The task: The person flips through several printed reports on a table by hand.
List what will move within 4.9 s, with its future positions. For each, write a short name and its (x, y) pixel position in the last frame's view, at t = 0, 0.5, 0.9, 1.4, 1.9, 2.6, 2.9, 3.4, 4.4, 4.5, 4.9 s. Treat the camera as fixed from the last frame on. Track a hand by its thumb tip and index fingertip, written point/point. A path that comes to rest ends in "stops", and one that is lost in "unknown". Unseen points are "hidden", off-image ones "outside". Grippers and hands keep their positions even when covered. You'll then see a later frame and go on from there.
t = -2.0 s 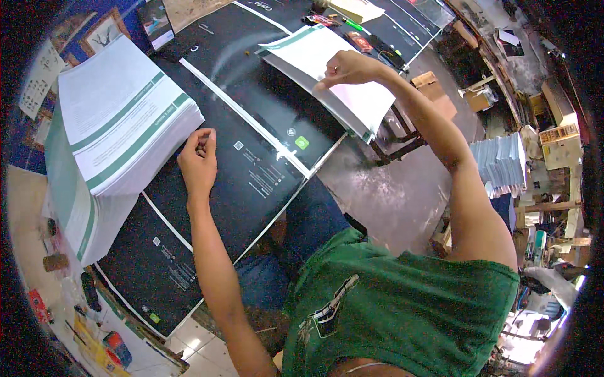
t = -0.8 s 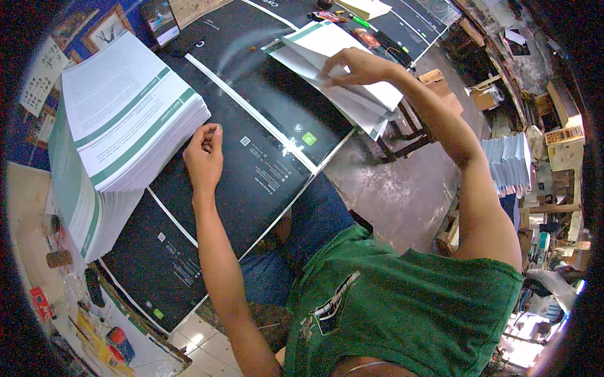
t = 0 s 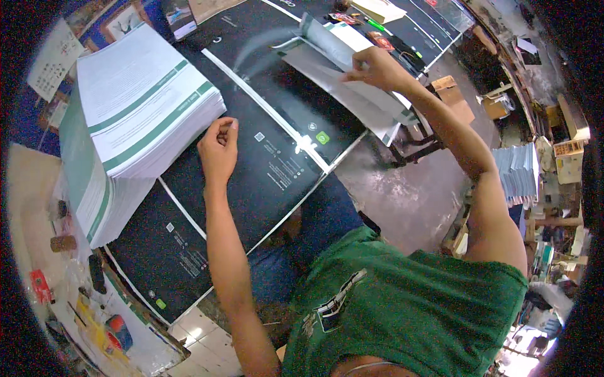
folded white and green printed booklet: (347, 77) (349, 81) (361, 72) (345, 78) (348, 78) (339, 84) (338, 83) (340, 83) (347, 74) (345, 75) (340, 80)
left hand: (235, 122)/(232, 122) (236, 121)/(233, 121) (239, 121)/(234, 119) (237, 122)/(233, 122) (236, 123)/(233, 122) (235, 123)/(232, 122) (235, 123)/(232, 122) (241, 121)/(238, 121) (316, 85)/(318, 87) (314, 85)/(316, 88) (298, 90)/(285, 86)
right hand: (344, 77)/(363, 74) (352, 66)/(360, 64) (371, 51)/(360, 28) (329, 105)/(345, 80) (343, 75)/(349, 71) (330, 119)/(344, 95) (327, 124)/(340, 95) (334, 114)/(348, 94) (341, 99)/(353, 90) (338, 100)/(350, 91) (351, 81)/(337, 59)

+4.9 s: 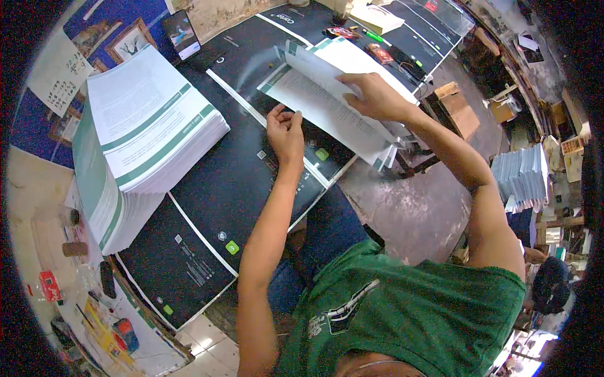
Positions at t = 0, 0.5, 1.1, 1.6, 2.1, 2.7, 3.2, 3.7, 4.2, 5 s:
folded white and green printed booklet: (340, 96) (359, 60) (208, 151) (143, 109) (74, 147) (102, 135) (106, 133) (100, 124) (124, 129) (124, 129)
left hand: (300, 108)/(288, 104) (274, 101)/(277, 95) (175, 261)/(155, 257) (92, 260)/(76, 269) (60, 222)/(46, 213) (135, 189)/(105, 164) (137, 189)/(116, 167) (101, 140)/(84, 127) (112, 109)/(88, 109) (119, 254)/(108, 257)
right hand: (350, 97)/(336, 76) (445, 50)/(441, 29) (339, 141)/(333, 124) (353, 63)/(353, 63) (164, 62)/(149, 52) (187, 81)/(169, 72) (181, 85)/(165, 75) (230, 73)/(231, 61) (224, 81)/(227, 69) (325, 80)/(331, 70)

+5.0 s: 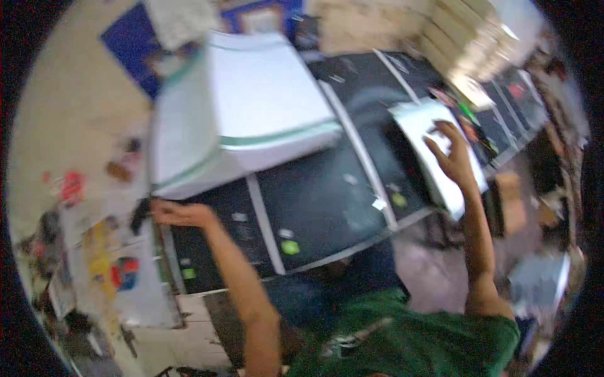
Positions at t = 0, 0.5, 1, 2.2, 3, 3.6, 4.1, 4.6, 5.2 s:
folded white and green printed booklet: (436, 151) (431, 150) (431, 149) (432, 152) (434, 153) (434, 153) (433, 155) (458, 110) (198, 6)
right hand: (422, 140)/(428, 132) (424, 179)/(440, 171) (442, 166)/(435, 152) (426, 181)/(433, 164) (439, 170)/(436, 156) (432, 181)/(433, 164) (445, 169)/(435, 139) (508, 72)/(502, 66) outside

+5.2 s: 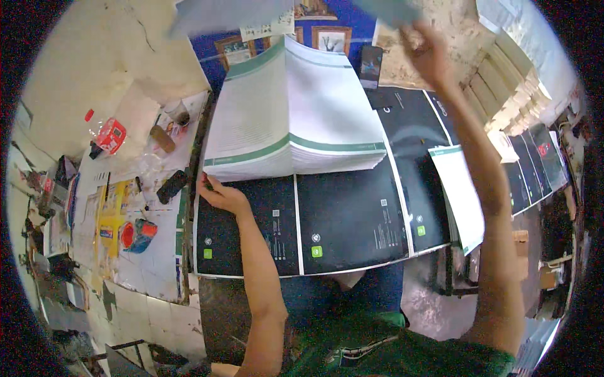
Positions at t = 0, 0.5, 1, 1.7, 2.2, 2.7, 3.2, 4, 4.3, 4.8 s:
folded white and green printed booklet: (293, 5) (291, 81) (289, 86) (285, 91) stops
folded printed booklet with green cover: (460, 193) (460, 193) (460, 193) (460, 193) (460, 193) (460, 193) (460, 193) (487, 200) (497, 206) (486, 194)
left hand: (210, 176)/(204, 174) (208, 178)/(204, 175) (208, 178)/(205, 175) (208, 176)/(204, 173) (207, 179)/(203, 176) (201, 176)/(199, 174) (203, 178)/(203, 173) (197, 179)/(199, 177) stops
right hand: (404, 35)/(406, 22) (364, 77)/(359, 71) (373, 79)/(367, 74) (253, 80)/(267, 58) (419, 145)/(429, 137) (441, 205)/(457, 196) (445, 206)/(457, 198) (446, 200)/(458, 195) (451, 201)/(462, 197) (457, 207)/(473, 194)

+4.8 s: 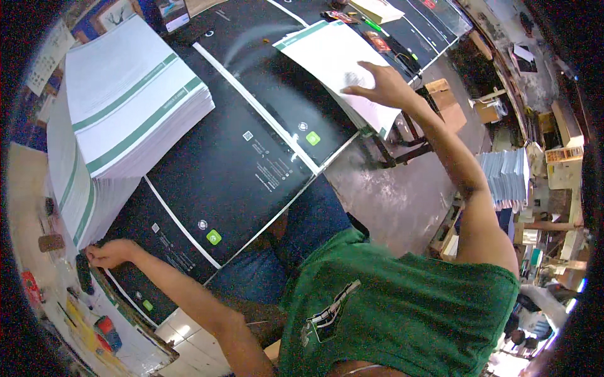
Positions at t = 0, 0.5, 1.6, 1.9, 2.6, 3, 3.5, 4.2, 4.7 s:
folded printed booklet with green cover: (340, 72) (345, 74) (346, 74) (350, 74) (348, 77) (351, 77) (349, 77) (348, 83) (346, 84)
right hand: (347, 90)/(362, 67) (364, 111)/(367, 99) (365, 106)/(367, 101) (365, 99)/(353, 87) (347, 116)/(357, 103) (357, 101)/(360, 98) (357, 100)/(364, 97) (346, 118)/(365, 111) (346, 124)/(362, 111)

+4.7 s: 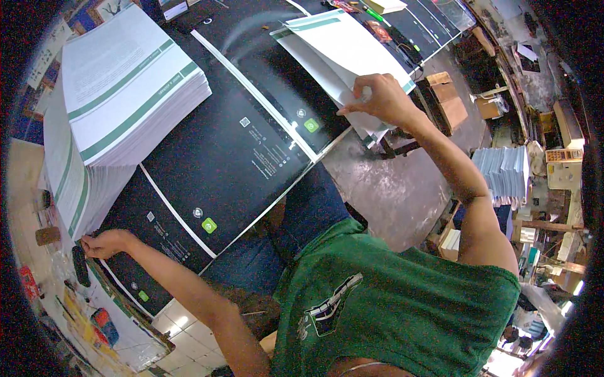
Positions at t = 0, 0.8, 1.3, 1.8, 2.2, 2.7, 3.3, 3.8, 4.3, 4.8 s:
folded printed booklet with green cover: (345, 68) (343, 68) (342, 72) (344, 78) (365, 70) hidden (92, 107) (77, 114) (74, 95) (80, 101)
left hand: (84, 239)/(85, 235) (349, 81)/(343, 92) (342, 81)/(341, 91) (305, 97)/(300, 99) (292, 107)/(292, 111) unknown
right hand: (344, 111)/(361, 98) (357, 102)/(358, 91) (356, 100)/(355, 90) (377, 83)/(368, 62) (436, 72)/(432, 52) unknown

